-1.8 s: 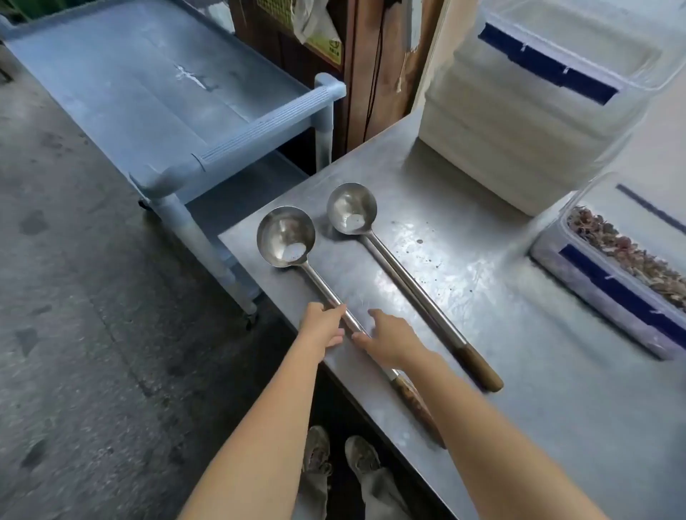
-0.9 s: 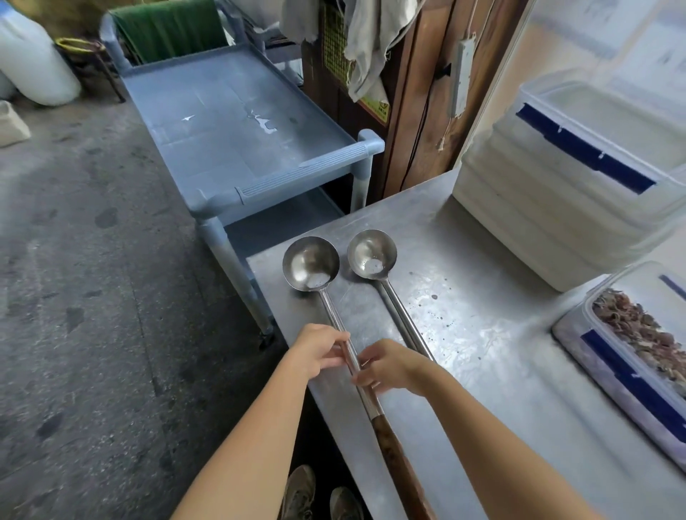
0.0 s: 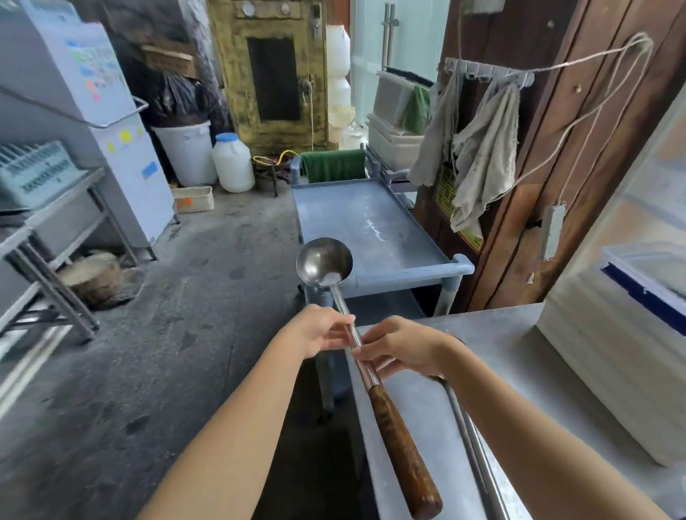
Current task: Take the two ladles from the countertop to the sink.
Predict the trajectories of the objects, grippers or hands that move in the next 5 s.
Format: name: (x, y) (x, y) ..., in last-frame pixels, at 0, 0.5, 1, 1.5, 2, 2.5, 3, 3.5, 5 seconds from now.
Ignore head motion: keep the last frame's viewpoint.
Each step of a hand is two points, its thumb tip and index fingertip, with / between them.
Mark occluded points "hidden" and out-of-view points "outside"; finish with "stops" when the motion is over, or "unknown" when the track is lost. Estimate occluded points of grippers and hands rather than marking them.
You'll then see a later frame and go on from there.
steel ladle with dark brown wooden handle: (357, 345) (72, 379) outside outside outside hidden hidden hidden hidden
left hand: (354, 320)/(353, 322) (104, 353)/(110, 351) outside outside outside unknown
right hand: (357, 352)/(354, 357) (94, 389)/(108, 393) outside outside outside unknown

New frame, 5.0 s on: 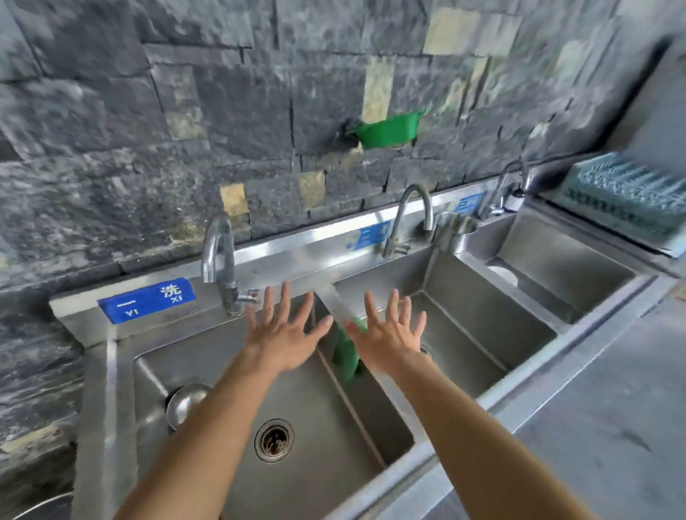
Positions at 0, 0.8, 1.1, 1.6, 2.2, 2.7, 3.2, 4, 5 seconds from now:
left hand: (330, 318)/(310, 289) outside unknown
right hand: (348, 316)/(369, 290) outside unknown

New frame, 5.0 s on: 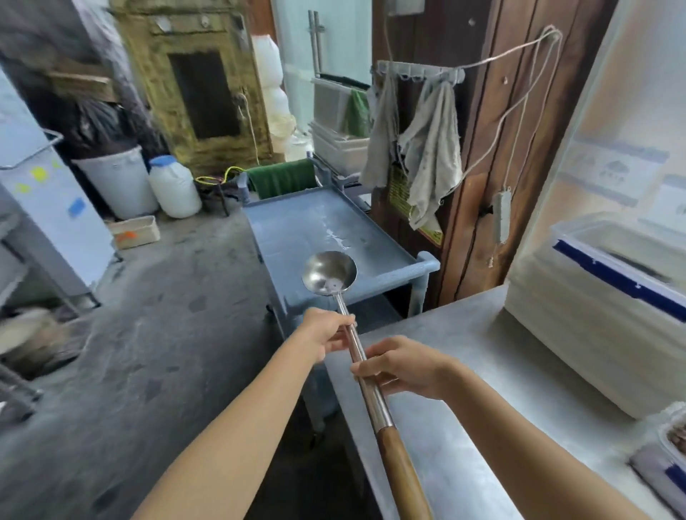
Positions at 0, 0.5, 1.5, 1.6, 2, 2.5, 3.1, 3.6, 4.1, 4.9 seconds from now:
steel ladle with light brown wooden handle: (361, 365) (107, 412) hidden hidden hidden hidden hidden hidden hidden hidden
left hand: (354, 320)/(354, 321) (90, 358)/(84, 359) unknown
right hand: (354, 369)/(355, 374) (65, 422)/(82, 424) unknown

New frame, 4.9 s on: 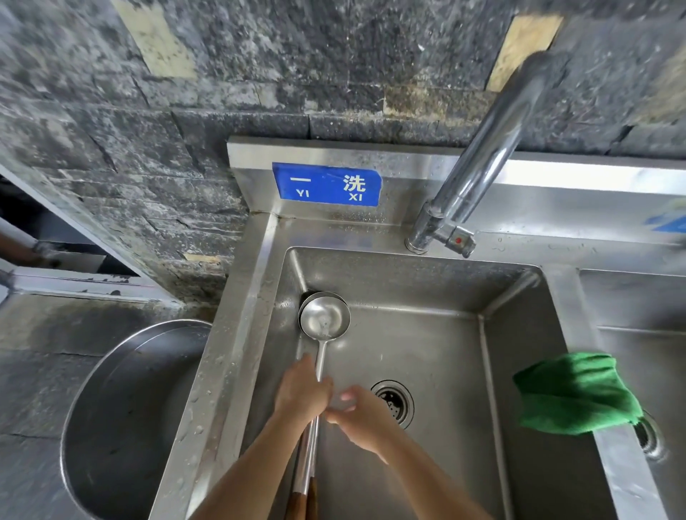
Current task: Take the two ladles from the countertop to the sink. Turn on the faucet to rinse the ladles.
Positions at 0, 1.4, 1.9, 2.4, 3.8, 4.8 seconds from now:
steel ladle with light brown wooden handle: (314, 407) (337, 313) (337, 313) (318, 394) (382, 390) (362, 397)
left hand: (328, 371)/(315, 363) (430, 274)/(418, 238) (350, 383)/(356, 386) (316, 362)/(309, 361) (372, 398)/(365, 406) (362, 401)/(363, 391)
right hand: (324, 412)/(337, 397) (466, 238)/(471, 239) (355, 362)/(348, 365) (352, 377)/(343, 376) (360, 354)/(377, 329) (366, 373)/(375, 341)

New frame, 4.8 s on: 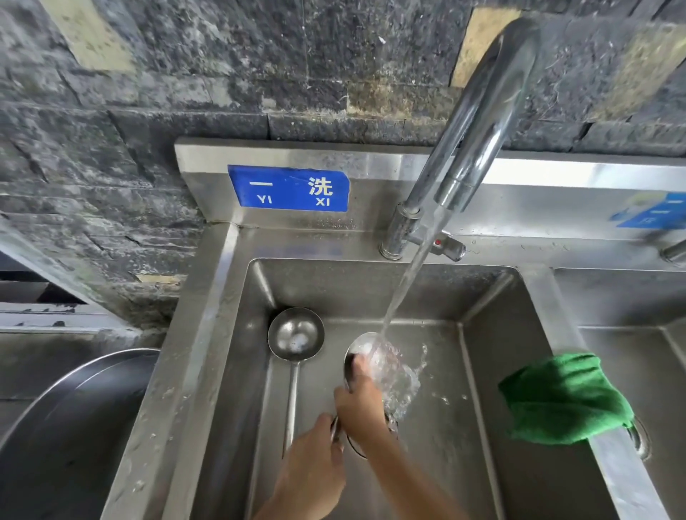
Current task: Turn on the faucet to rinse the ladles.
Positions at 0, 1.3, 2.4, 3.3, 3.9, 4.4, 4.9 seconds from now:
steel ladle with light brown wooden handle: (338, 426) (363, 409) (339, 395) (399, 322) (485, 308) (512, 332) (474, 328)
left hand: (340, 430)/(339, 418) (362, 412)/(356, 413) (338, 403)/(333, 394) (397, 334)/(397, 328) (387, 343)/(345, 332) (416, 350)/(403, 344) (410, 343)/(400, 334)
right hand: (343, 395)/(351, 359) (354, 372)/(352, 361) (349, 344)/(352, 343) (408, 313)/(402, 314) (553, 293)/(548, 291) (562, 330)/(571, 321) (522, 322)/(523, 318)

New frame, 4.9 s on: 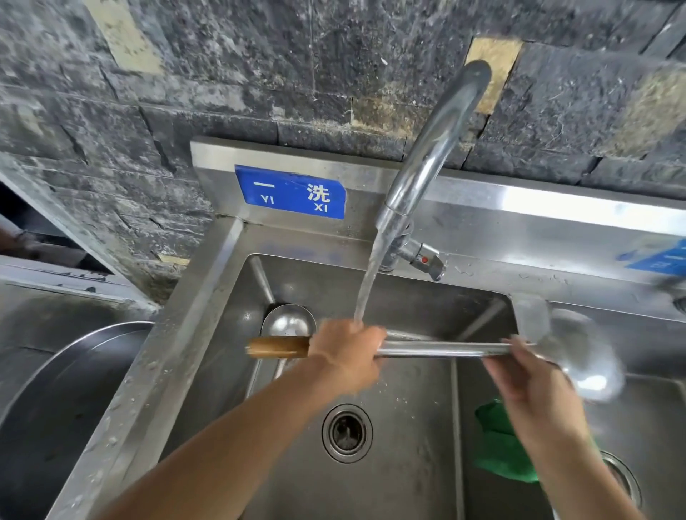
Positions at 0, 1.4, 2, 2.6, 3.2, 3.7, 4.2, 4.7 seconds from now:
steel ladle with light brown wooden handle: (439, 348) (281, 394) (296, 391) (315, 429) (315, 404) (324, 398) (340, 373) (351, 376)
left hand: (381, 354)/(373, 343) (281, 395)/(253, 417) (291, 389)/(285, 420) (310, 421)/(320, 457) (313, 393)/(322, 420) (320, 388)/(327, 418) (335, 368)/(343, 390) (349, 383)/(346, 397)
right hand: (495, 351)/(501, 347) (339, 339)/(341, 353) (364, 329)/(355, 337) (323, 397)/(326, 407) (321, 374)/(319, 359) (329, 364)/(326, 355) (463, 247)/(449, 247) (434, 254)/(435, 261)

